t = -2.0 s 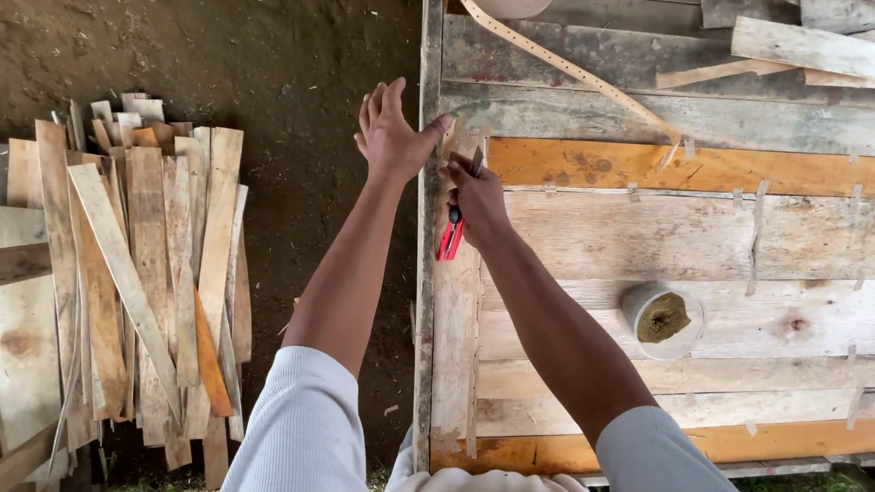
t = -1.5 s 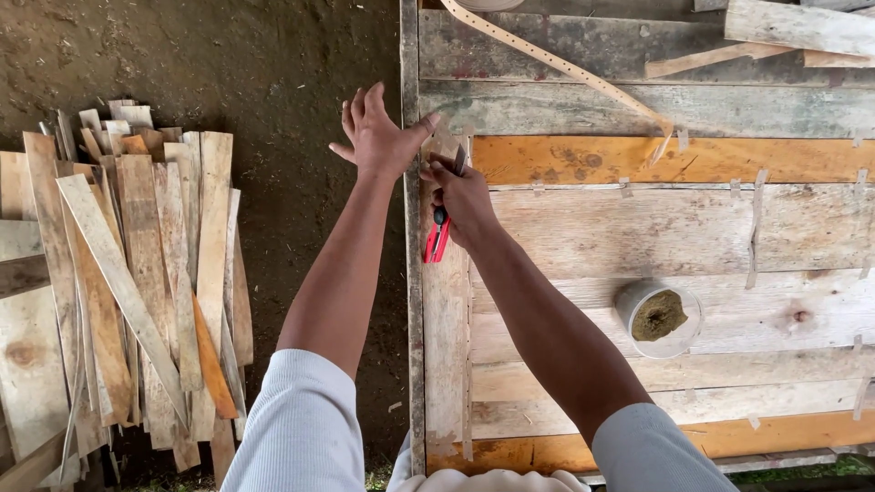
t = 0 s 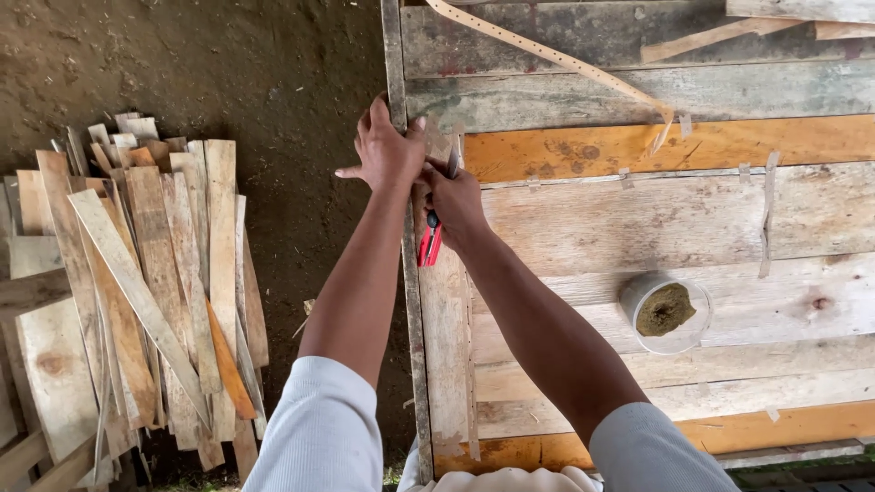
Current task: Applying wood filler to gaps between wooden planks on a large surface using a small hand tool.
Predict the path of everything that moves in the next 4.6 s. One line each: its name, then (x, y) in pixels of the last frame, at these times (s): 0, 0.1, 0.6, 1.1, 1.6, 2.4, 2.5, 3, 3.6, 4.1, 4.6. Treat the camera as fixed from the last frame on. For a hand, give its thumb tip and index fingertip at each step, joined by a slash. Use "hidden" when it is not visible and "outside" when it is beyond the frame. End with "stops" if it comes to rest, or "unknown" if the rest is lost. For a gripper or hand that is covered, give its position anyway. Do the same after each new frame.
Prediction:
red utility knife: (435, 219) (434, 218) (436, 220) (436, 219) (435, 219) (434, 218) (439, 215) (441, 210) (437, 213) (438, 208) (448, 183)
left hand: (422, 122)/(378, 98) (414, 121)/(384, 104) (414, 129)/(381, 105) (416, 134)/(377, 105) (423, 140)/(382, 106) (411, 139)/(383, 98) (400, 140)/(386, 103) (408, 139)/(387, 109) (406, 143)/(379, 103) (411, 144)/(384, 109) (412, 137)/(387, 105)
right hand: (418, 169)/(410, 167) (421, 168)/(417, 165) (424, 167)/(418, 168) (429, 168)/(422, 165) (427, 166)/(421, 164) (425, 166)/(421, 168) (419, 168)/(421, 167) (413, 159)/(423, 176) (415, 177)/(419, 175) (418, 178)/(421, 177) (436, 174)/(421, 148)

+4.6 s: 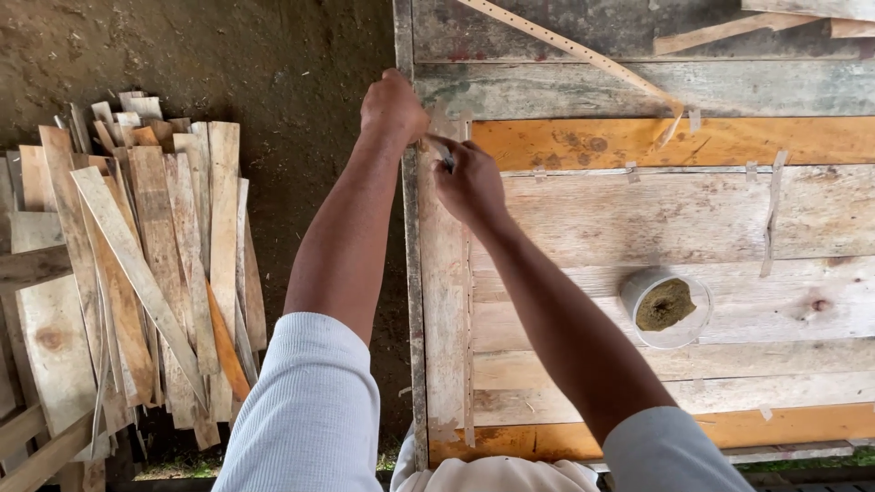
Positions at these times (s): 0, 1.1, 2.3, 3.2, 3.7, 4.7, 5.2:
red utility knife: (454, 169) (482, 189) (486, 195) (664, 352) (690, 331) (457, 229) (459, 232)
left hand: (418, 123)/(395, 89) (414, 97)/(397, 101) (419, 96)/(404, 101) (526, 263)/(525, 220) (626, 327)/(619, 282) (428, 168)/(426, 128) (430, 178)/(423, 133)
right hand: (441, 160)/(428, 133) (444, 184)/(424, 169) (448, 201)/(424, 150) (654, 345)/(667, 314) (638, 321)/(643, 297) (435, 205)/(439, 151) (436, 207)/(431, 144)

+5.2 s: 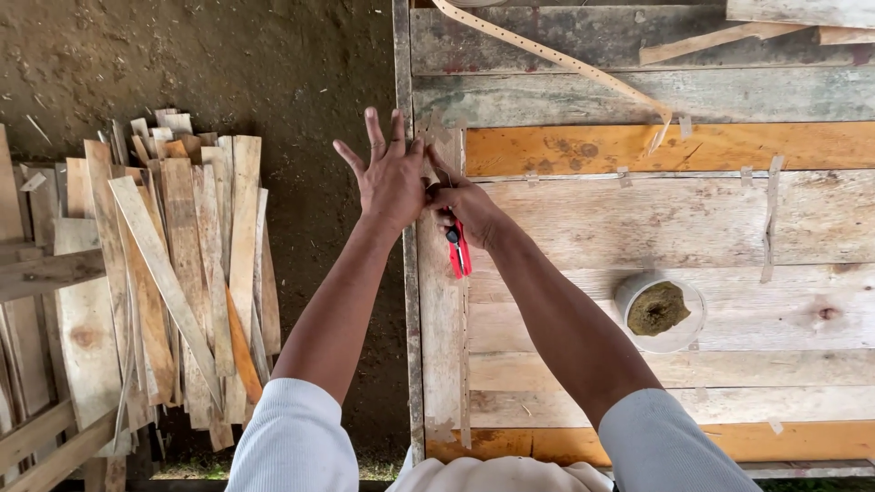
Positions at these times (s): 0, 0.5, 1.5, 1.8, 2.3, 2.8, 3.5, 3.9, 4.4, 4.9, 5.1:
red utility knife: (453, 232) (442, 233) (439, 234) (440, 227) (470, 206) (499, 186) (487, 184) (490, 193) (487, 196) (537, 289) (655, 260)
left hand: (427, 182)/(421, 139) (414, 176)/(421, 139) (416, 165)/(423, 141) (425, 163)/(427, 145) (415, 191)/(423, 162) (411, 204)/(426, 181) (416, 209)/(429, 188) (419, 212)/(429, 192) (412, 209)/(428, 193) (411, 203)/(428, 192) (469, 187)/(480, 175)
right hand: (430, 208)/(427, 150) (426, 208)/(425, 148) (420, 205)/(408, 171) (427, 193)/(411, 154) (452, 180)/(434, 147) (454, 189)/(439, 184) (443, 187)/(432, 183) (442, 191)/(430, 182) (444, 196)/(433, 182) (511, 250)/(514, 242) (654, 210)/(651, 210)

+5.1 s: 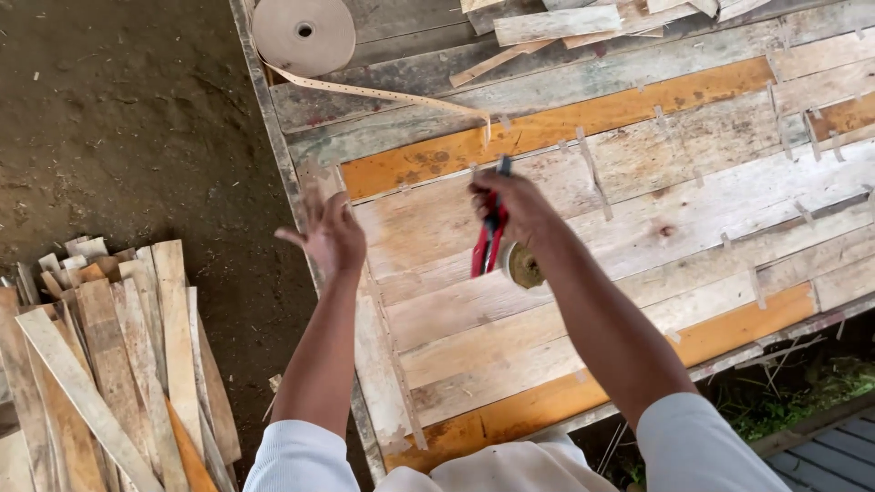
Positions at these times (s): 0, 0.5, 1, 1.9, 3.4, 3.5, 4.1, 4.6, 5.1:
red utility knife: (492, 219) hidden hidden (553, 120) hidden hidden (597, 255) (613, 259) (499, 189)
long perforated paper tape strip trailing from a roll: (376, 93) (374, 103) (362, 83) (371, 57) hidden hidden hidden (377, 70) (377, 70)
short piece of paper tape: hidden hidden hidden (537, 92) (565, 276) (557, 270) (539, 257) (502, 200) (463, 140)
left hand: (345, 211)/(350, 198) (475, 131)/(479, 114) (477, 95)/(473, 106) (476, 42)/(476, 11) (517, 270)/(518, 268) (518, 267)/(506, 261) (538, 251)/(500, 246) (535, 258)/(507, 245) (423, 151)/(408, 133)
right hand: (475, 181)/(475, 183) (484, 127)/(488, 121) (487, 102)/(486, 105) (540, 83)/(543, 75) (578, 289)/(572, 287) (575, 278)/(573, 279) (550, 256)/(559, 255) (561, 251)/(566, 252) (468, 151)/(474, 159)

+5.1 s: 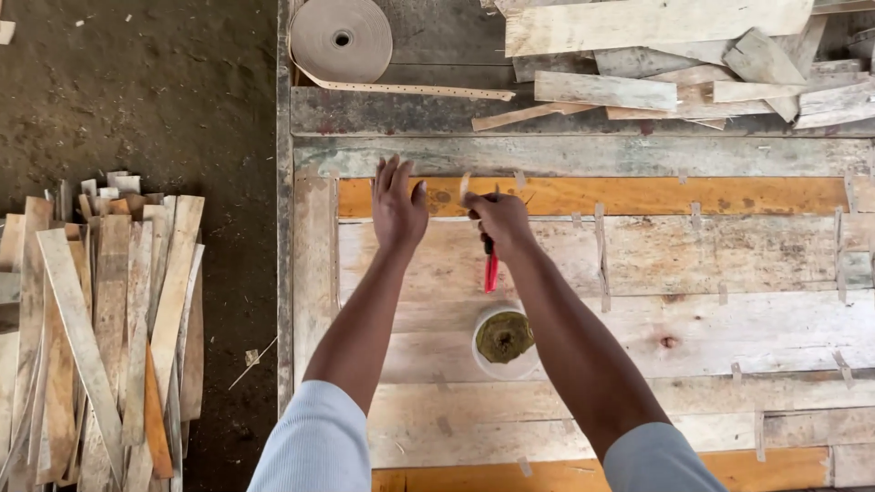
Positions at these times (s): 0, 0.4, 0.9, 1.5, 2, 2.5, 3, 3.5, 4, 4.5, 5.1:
red utility knife: (489, 246) (477, 243) (473, 242) (473, 243) (470, 242) (470, 241) (470, 241) (473, 244) (482, 243) (485, 169) (469, 159)
short piece of paper tape: (465, 186) (459, 191) (452, 193) (450, 191) (451, 189) (451, 189) (447, 185) (447, 188) (449, 188) hidden hidden
left hand: (422, 186)/(410, 164) (449, 173)/(447, 149) (454, 167)/(436, 136) (455, 172)/(438, 141) (453, 178)/(439, 146) (458, 182)/(441, 138) (450, 172)/(452, 148) (433, 194)/(450, 146) (436, 198)/(451, 144) (455, 194)/(445, 140) (450, 197)/(445, 141)
right hand: (465, 199)/(472, 208) (463, 200)/(463, 209) (459, 201)/(458, 209) (455, 199)/(456, 211) (452, 199)/(458, 212) (449, 195)/(454, 211) (449, 196)/(456, 214) (448, 192)/(459, 215) (449, 186)/(459, 211) (454, 171)/(482, 163) (458, 179)/(469, 152)

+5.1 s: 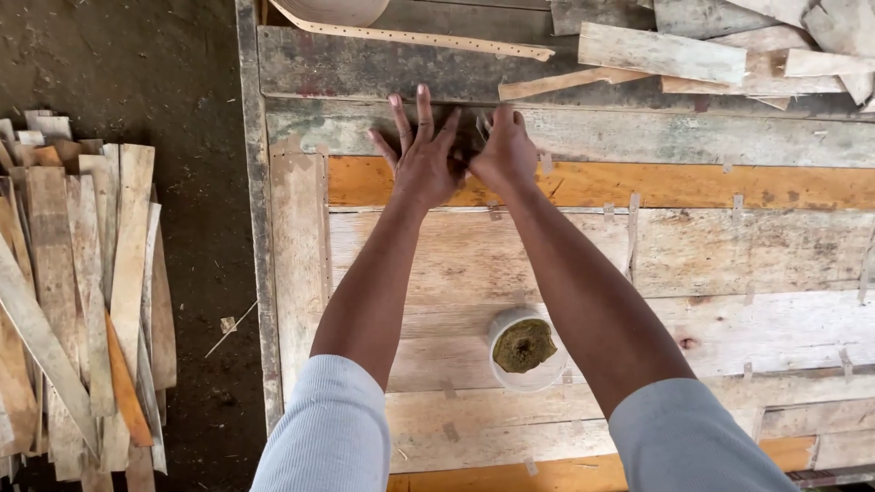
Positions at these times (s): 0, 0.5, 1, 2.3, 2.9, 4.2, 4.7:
red utility knife: (491, 137) (489, 142) (493, 141) hidden hidden outside outside
short piece of paper tape: hidden hidden hidden (554, 385) outside outside outside
left hand: (463, 181)/(459, 110) (465, 181)/(459, 110) (467, 174)/(457, 112) (557, 383)/(554, 370) outside outside (616, 479)/(607, 476)
right hand: (475, 160)/(491, 128) (468, 159)/(490, 130) (474, 168)/(488, 136) (549, 400)/(555, 398) outside outside outside

